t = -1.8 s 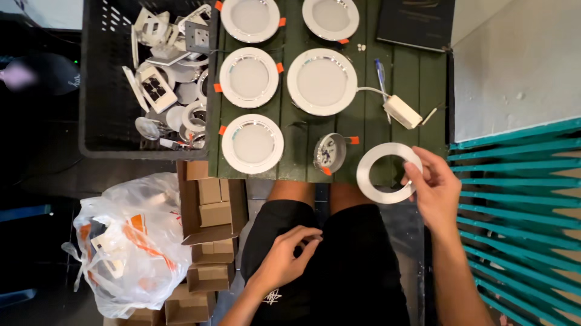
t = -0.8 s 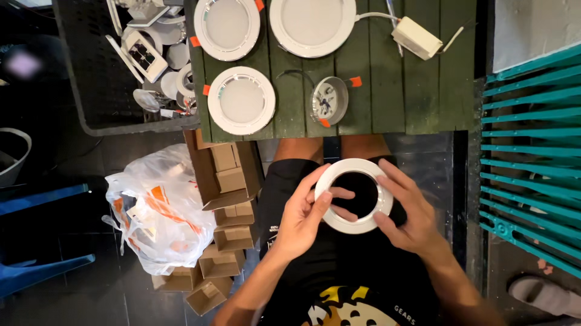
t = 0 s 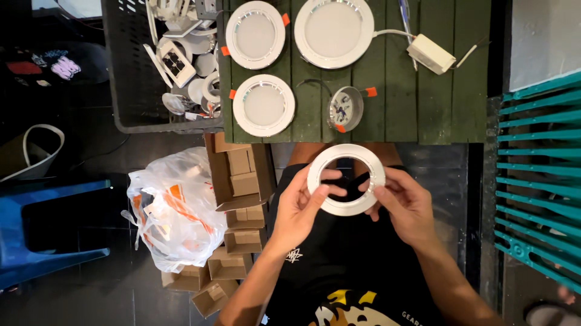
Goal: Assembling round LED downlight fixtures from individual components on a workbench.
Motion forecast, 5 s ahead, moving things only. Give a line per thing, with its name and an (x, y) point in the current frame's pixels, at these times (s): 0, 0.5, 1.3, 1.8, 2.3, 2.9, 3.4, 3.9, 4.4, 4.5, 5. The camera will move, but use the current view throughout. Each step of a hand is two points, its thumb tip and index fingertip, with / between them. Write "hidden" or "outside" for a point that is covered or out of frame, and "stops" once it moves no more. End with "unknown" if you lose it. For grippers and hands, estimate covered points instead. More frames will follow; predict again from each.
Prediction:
white downlight trim ring: (346, 179) (343, 195) (338, 213) (342, 216) (352, 142) (374, 99) (378, 115) (365, 114) (400, 120) (409, 111) (400, 106)
left hand: (324, 187)/(321, 157) (362, 234)/(334, 166) (321, 238)/(333, 166) (316, 225)/(350, 167) (305, 133)/(343, 113) (327, 93)/(358, 78) (341, 110)/(349, 63) (341, 119)/(337, 66) (369, 139)/(357, 93) (371, 151)/(357, 99) (354, 134)/(343, 103)
right hand: (378, 188)/(373, 167) (359, 211)/(357, 193) (344, 256)/(350, 192) (336, 249)/(348, 195) (344, 174)/(378, 121) (395, 109)/(420, 70) (415, 118)/(411, 124) (410, 130)/(402, 107) (378, 160)/(406, 87) (387, 147)/(416, 81) (381, 139)/(405, 79)

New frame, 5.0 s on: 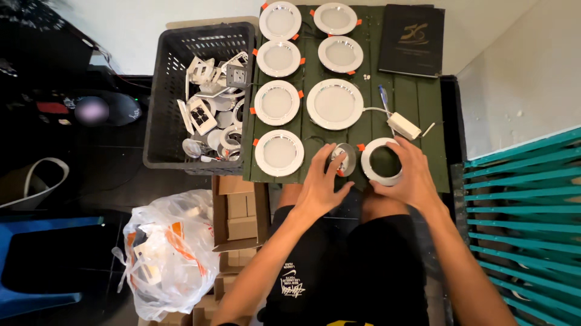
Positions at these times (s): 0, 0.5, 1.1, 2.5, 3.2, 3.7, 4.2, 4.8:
frosted white diffuser disc: (215, 139) (215, 139) (215, 139) (215, 139) (213, 142) (216, 138) (377, 224) (429, 217)
left hand: (351, 179)/(344, 154) (348, 170)/(333, 161) (351, 172)/(336, 152) (223, 151)/(209, 147) (211, 144)/(210, 144) (210, 146)/(212, 145) (366, 228)/(364, 220) (376, 190)/(386, 178)
right hand: (371, 186)/(388, 142) (365, 184)/(384, 145) (368, 186)/(390, 148) (369, 184)/(384, 156) (363, 180)/(381, 153) (371, 182)/(388, 156) (361, 247)/(374, 217) (410, 227)/(435, 214)

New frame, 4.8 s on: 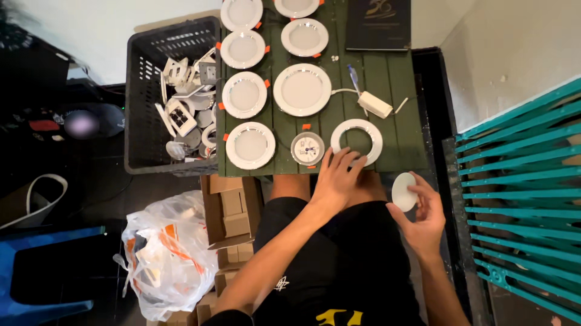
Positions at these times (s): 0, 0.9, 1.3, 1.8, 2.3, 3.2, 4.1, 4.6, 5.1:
white downlight trim ring: (357, 142) (365, 153) (364, 156) (363, 158) (364, 158) (363, 154) (353, 150) stops
frosted white diffuser disc: (405, 192) (397, 167) (381, 163) (369, 160) (368, 158) (363, 153) (353, 150) stops
left hand: (354, 171)/(362, 157) (369, 177)/(345, 149) (355, 179)/(344, 155) (355, 183)/(346, 160) (355, 184)/(346, 161) (357, 178)/(345, 160) (352, 183)/(347, 170) stops
right hand: (388, 204)/(412, 189) (378, 184)/(402, 166) (368, 181)/(387, 162) (358, 179)/(370, 158) (371, 176)/(374, 164) (368, 169)/(368, 160) (360, 163)/(365, 158) (358, 165)/(358, 158) (348, 170)/(348, 161)

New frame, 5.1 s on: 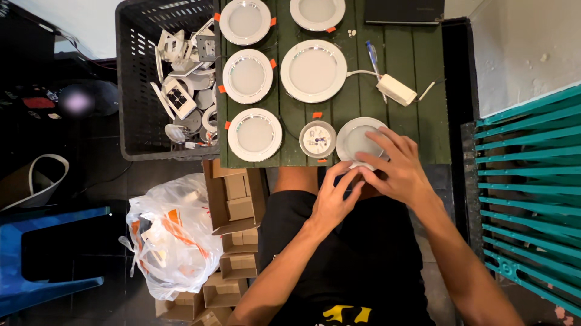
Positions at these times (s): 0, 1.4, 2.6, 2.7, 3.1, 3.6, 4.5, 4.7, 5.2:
metal LED housing with orange clips: (318, 139) (319, 140) (354, 218) (353, 218) (368, 193) (380, 162) (369, 141) stops
left hand: (363, 181)/(358, 166) (327, 163)/(324, 155) (321, 228)/(318, 234) (322, 231)/(317, 224) (334, 207)/(335, 180) (363, 170)/(363, 149) (354, 145)/(355, 131) stops
right hand: (359, 168)/(359, 157) (377, 175)/(379, 156) (354, 240)/(349, 187) (356, 235)/(348, 198) (370, 209)/(377, 186) (386, 161)/(390, 142) (376, 137)/(380, 125) stops

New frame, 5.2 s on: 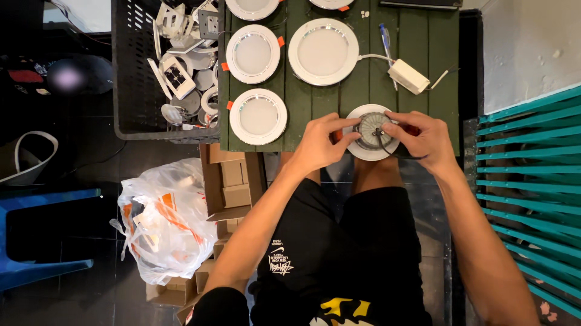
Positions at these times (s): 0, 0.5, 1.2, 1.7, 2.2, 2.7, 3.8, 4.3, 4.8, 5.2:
white downlight trim ring: (371, 133) (371, 133) (371, 133) (371, 133) (371, 133) (371, 133) (371, 133) (377, 134) (392, 144) (397, 197)
metal LED housing with orange clips: (374, 130) (373, 130) (372, 130) (373, 129) (373, 129) (374, 130) (373, 133) (382, 134) (380, 144) (378, 196)
left hand: (357, 134)/(360, 119) (356, 135)/(358, 120) (354, 134)/(357, 118) (354, 135)/(359, 120) (355, 134)/(359, 117) (363, 141)/(358, 122) (369, 159)/(374, 111) (367, 158)/(375, 121) (380, 175)/(395, 125) (384, 233)/(388, 167)
right hand: (384, 126)/(387, 116) (382, 126)/(386, 116) (383, 125)/(386, 115) (383, 125)/(387, 115) (383, 125)/(387, 116) (383, 125)/(386, 116) (379, 126)/(384, 116) (385, 127)/(397, 118) (412, 153)/(426, 119) (399, 227)/(400, 153)

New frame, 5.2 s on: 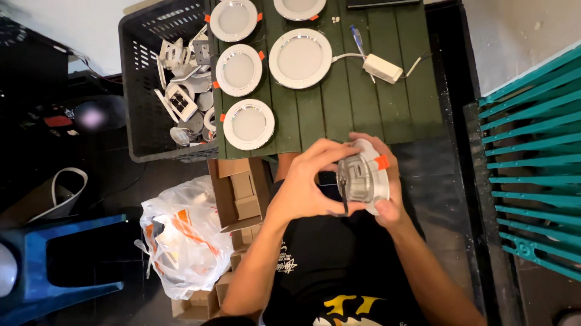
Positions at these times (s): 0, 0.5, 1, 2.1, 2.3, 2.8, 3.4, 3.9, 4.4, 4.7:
white downlight trim ring: (373, 177) (365, 186) (366, 187) (367, 184) (365, 185) (366, 185) (368, 184) (366, 180) stops
metal LED housing with orange clips: (356, 178) (347, 189) (348, 190) (350, 187) stops
left hand: (363, 210)/(359, 149) (356, 218)/(349, 160) (355, 220)/(347, 161) (358, 215)/(344, 158) (356, 214)/(343, 159) (358, 216)/(343, 161) (362, 215)/(345, 161) (361, 208)/(350, 154) (357, 206)/(348, 158) (356, 206)/(350, 159)
right hand: (379, 205)/(374, 137) (369, 214)/(369, 152) (370, 214)/(366, 153) (371, 209)/(366, 150) (370, 210)/(363, 151) (372, 211)/(363, 153) (375, 211)/(365, 153) (376, 199)/(364, 145) (372, 198)/(359, 146) (378, 179)/(354, 142)

